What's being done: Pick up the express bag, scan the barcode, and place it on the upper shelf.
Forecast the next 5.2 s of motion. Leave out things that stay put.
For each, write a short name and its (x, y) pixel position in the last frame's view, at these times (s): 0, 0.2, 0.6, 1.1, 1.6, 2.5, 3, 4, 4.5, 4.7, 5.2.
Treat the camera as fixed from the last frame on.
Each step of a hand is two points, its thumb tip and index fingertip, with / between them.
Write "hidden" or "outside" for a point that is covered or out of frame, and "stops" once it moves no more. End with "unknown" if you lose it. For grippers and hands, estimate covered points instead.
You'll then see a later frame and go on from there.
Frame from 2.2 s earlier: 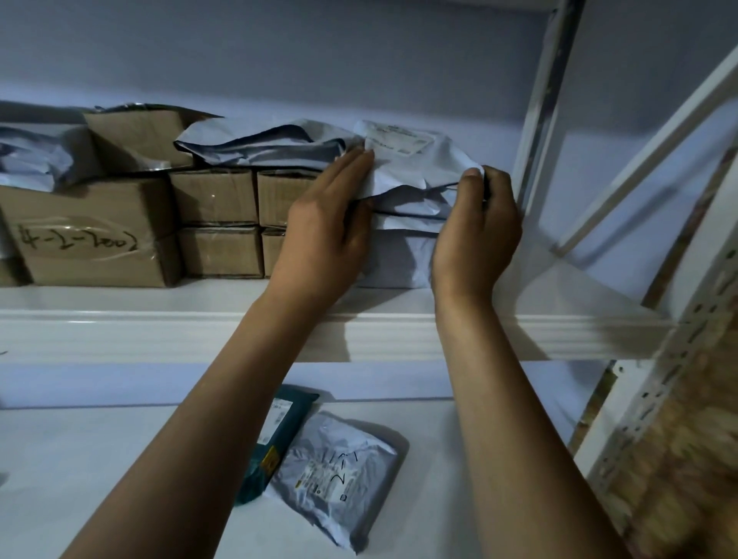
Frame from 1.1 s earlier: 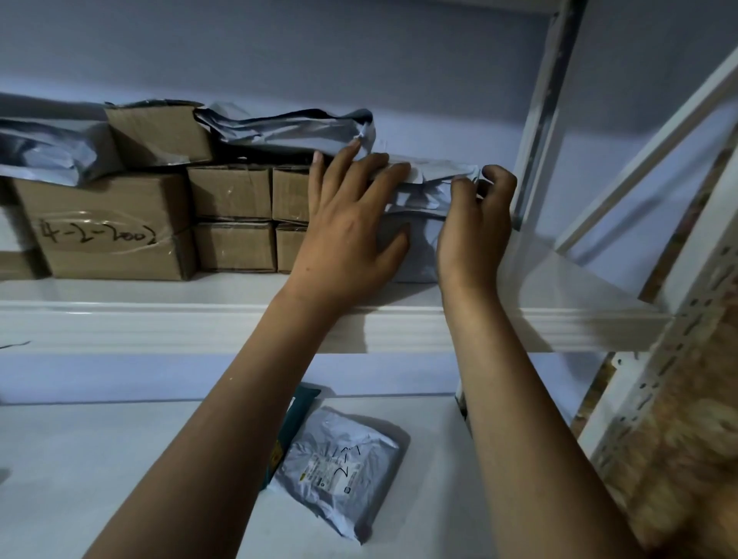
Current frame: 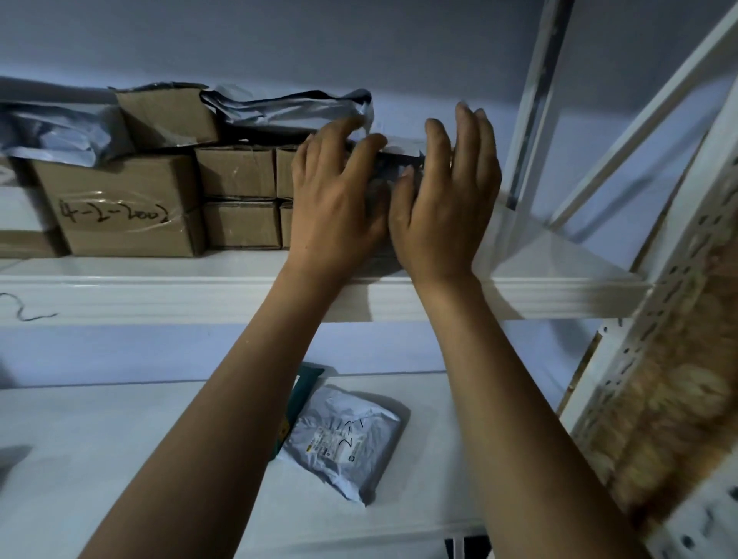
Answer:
dark green express bag: (300, 398) (300, 398) (300, 398) (300, 398) (300, 398) (300, 398) (300, 398) (300, 398) (300, 398) (300, 398) (223, 381)
black barcode scanner: hidden hidden hidden outside outside outside outside (122, 508) (191, 472) (211, 434) (223, 425)
left hand: (386, 178)/(370, 145) (364, 160)/(317, 96) (382, 335)/(360, 286) (302, 501)/(285, 478) (133, 543)/(127, 547) outside outside (168, 508)/(153, 519) (225, 479)/(218, 491) (236, 441)/(233, 444) (237, 434)/(237, 435)
right hand: (418, 165)/(434, 128) (431, 182)/(445, 133) (395, 326)/(413, 289) (336, 496)/(343, 494) (206, 491)/(208, 492) outside outside (247, 540)/(234, 535) (303, 492)/(297, 489) (301, 452)/(295, 453) (253, 451)/(250, 446)

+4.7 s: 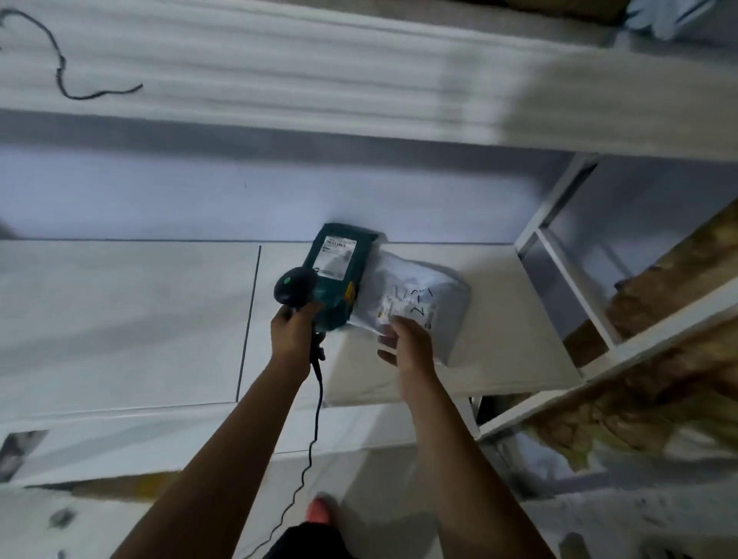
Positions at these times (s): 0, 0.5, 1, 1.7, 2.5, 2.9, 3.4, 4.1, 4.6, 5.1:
dark green express bag: (338, 270) (337, 270) (334, 277) (342, 355) (287, 371) (150, 365) (55, 350) (79, 350) (30, 327) outside
black barcode scanner: (299, 302) (296, 291) (299, 300) (328, 406) (207, 492) outside outside outside outside outside
left hand: (321, 309)/(315, 312) (308, 300)/(306, 301) (311, 316)/(309, 317) (333, 430)/(333, 421) (236, 438)/(250, 432) (100, 484)/(84, 472) outside outside outside outside
right hand: (393, 322)/(385, 322) (331, 318)/(326, 313) (341, 320)/(335, 322) (366, 388)/(362, 387) (336, 447)/(327, 431) (258, 476)/(260, 454) (87, 474)/(50, 457) (111, 467)/(43, 443) (36, 490)/outside outside

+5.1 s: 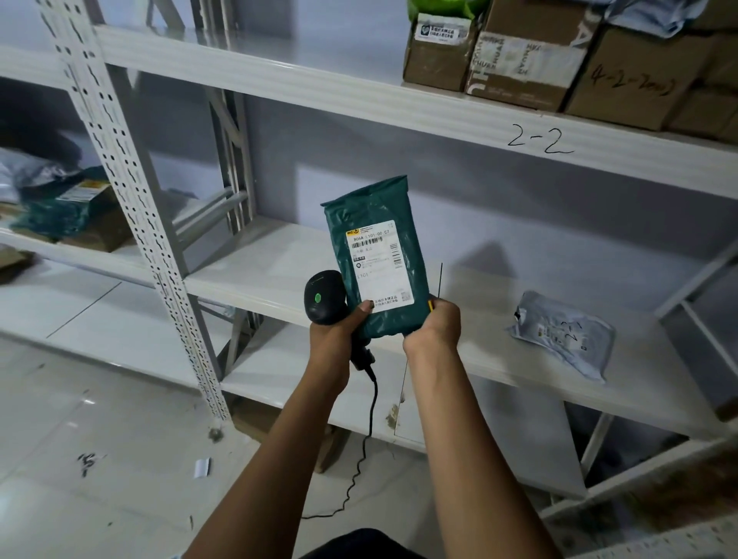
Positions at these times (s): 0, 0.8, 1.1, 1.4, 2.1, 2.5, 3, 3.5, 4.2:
dark green express bag: (378, 257) (423, 283) (471, 300) (489, 314) (502, 322) (498, 320) (488, 316) (487, 315) (478, 314)
black barcode scanner: (331, 308) (357, 318) (402, 321) (444, 326) (469, 323) (452, 324) (442, 320) (433, 318) (424, 316)
left hand: (371, 307)/(364, 303) (394, 315)/(381, 314) (429, 323)/(426, 334) (474, 329)/(469, 329) (506, 320)/(483, 340) (486, 327)/(464, 343) (477, 320)/(455, 340) (468, 319)/(448, 341) (457, 318)/(437, 338)
right hand: (419, 303)/(412, 294) (417, 334)/(430, 315) (458, 348)/(477, 333) (473, 366)/(494, 351) (488, 369)/(510, 355) (485, 366)/(506, 351) (479, 364)/(499, 347) (476, 361)/(497, 345) (468, 358)/(489, 343)

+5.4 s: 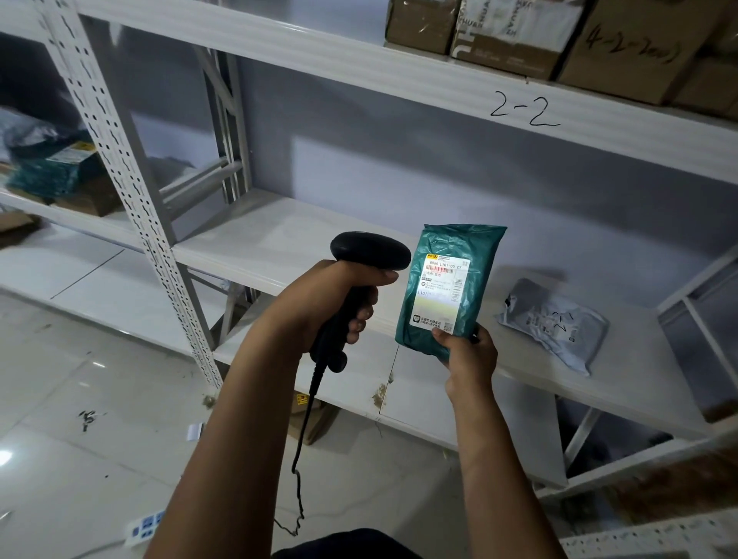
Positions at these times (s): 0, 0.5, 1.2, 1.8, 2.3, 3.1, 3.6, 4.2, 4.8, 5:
dark green express bag: (446, 288) (445, 287) (440, 280) (429, 279) (428, 283) (440, 292) (441, 294) (426, 298) (431, 259) (424, 262)
black barcode scanner: (359, 280) (353, 278) (350, 275) (345, 275) (341, 282) (350, 289) (346, 288) (335, 275) (365, 269) (362, 271)
left hand: (392, 281)/(369, 300) (386, 278)/(363, 299) (381, 277)/(358, 297) (375, 276)/(354, 298) (373, 283)/(347, 303) (383, 291)/(356, 311) (374, 288)/(353, 306) (357, 292)/(349, 277) (389, 278)/(376, 275) (381, 287)/(372, 275)
right hand: (432, 334)/(453, 321) (429, 333)/(451, 319) (425, 326)/(447, 313) (417, 327)/(438, 311) (414, 336)/(436, 318) (424, 346)/(448, 329) (419, 345)/(444, 329) (412, 338)/(430, 327) (424, 287)/(435, 281) (417, 287)/(429, 283)

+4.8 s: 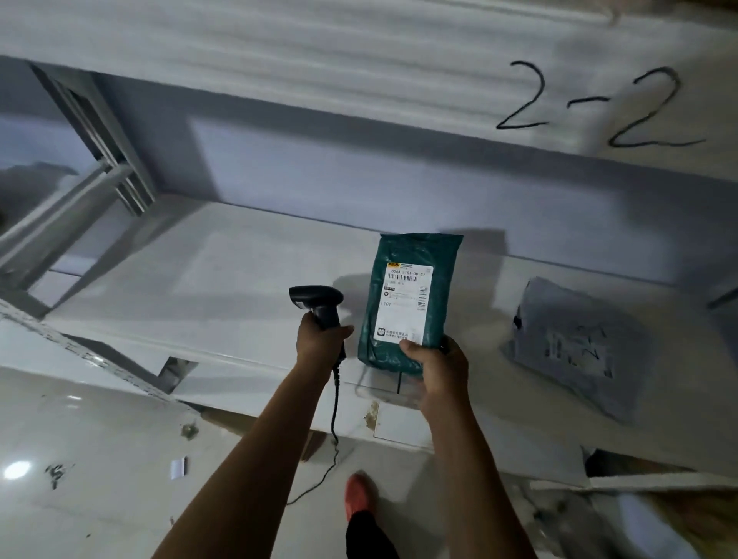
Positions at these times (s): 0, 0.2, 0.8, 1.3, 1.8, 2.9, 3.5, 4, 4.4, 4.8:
dark green express bag: (408, 301) (398, 299) (407, 289) (406, 284) (289, 254) outside outside outside outside outside
black barcode scanner: (321, 309) (320, 305) (328, 293) (328, 285) (339, 301) stops
left hand: (352, 331)/(333, 325) (345, 335)/(331, 315) (348, 322)/(331, 299) (355, 285)/(353, 284) (274, 301)/(254, 254) outside outside outside outside outside
right hand: (400, 348)/(417, 332) (391, 342)/(409, 327) (400, 329)/(416, 318) (399, 327)/(414, 313) (276, 324)/(308, 302) outside/(59, 418) outside outside outside outside

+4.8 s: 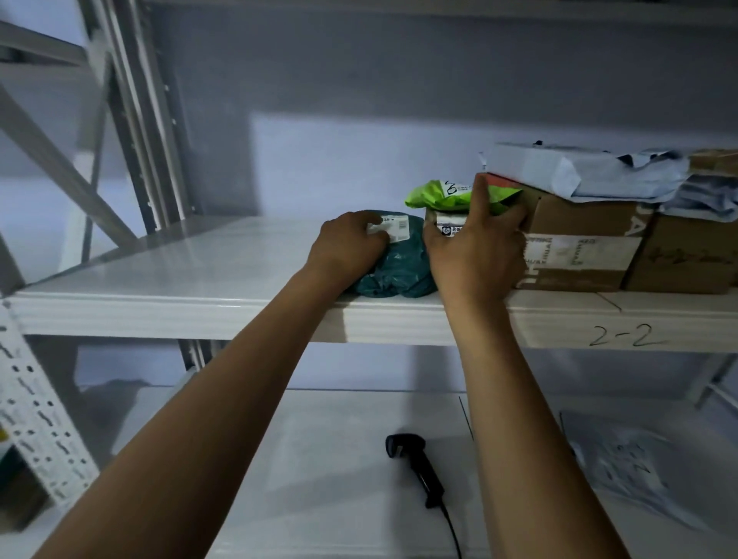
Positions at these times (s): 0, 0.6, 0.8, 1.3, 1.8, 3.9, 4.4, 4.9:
dark green express bag: (392, 255) (392, 255) (390, 255) (393, 254) (385, 273) (385, 267) (441, 270) (431, 265)
lime green mailer bag: (457, 195) (460, 199) (460, 197) (460, 166) (399, 163) (387, 223) (451, 224) (447, 223)
small cardboard box: (454, 237) (458, 243) (460, 242) (462, 221) (403, 208) hidden (391, 184) (354, 192)
left hand: (380, 234)/(386, 224) (377, 231)/(379, 237) (379, 233)/(379, 234) (379, 233)/(376, 236) (365, 210)/(380, 210) unknown
right hand: (431, 216)/(487, 178) (432, 221)/(478, 207) (435, 223)/(478, 208) (431, 206)/(477, 183) (373, 180)/(418, 161) (420, 214)/(412, 217) (474, 253)/(470, 246) (473, 247)/(471, 235)

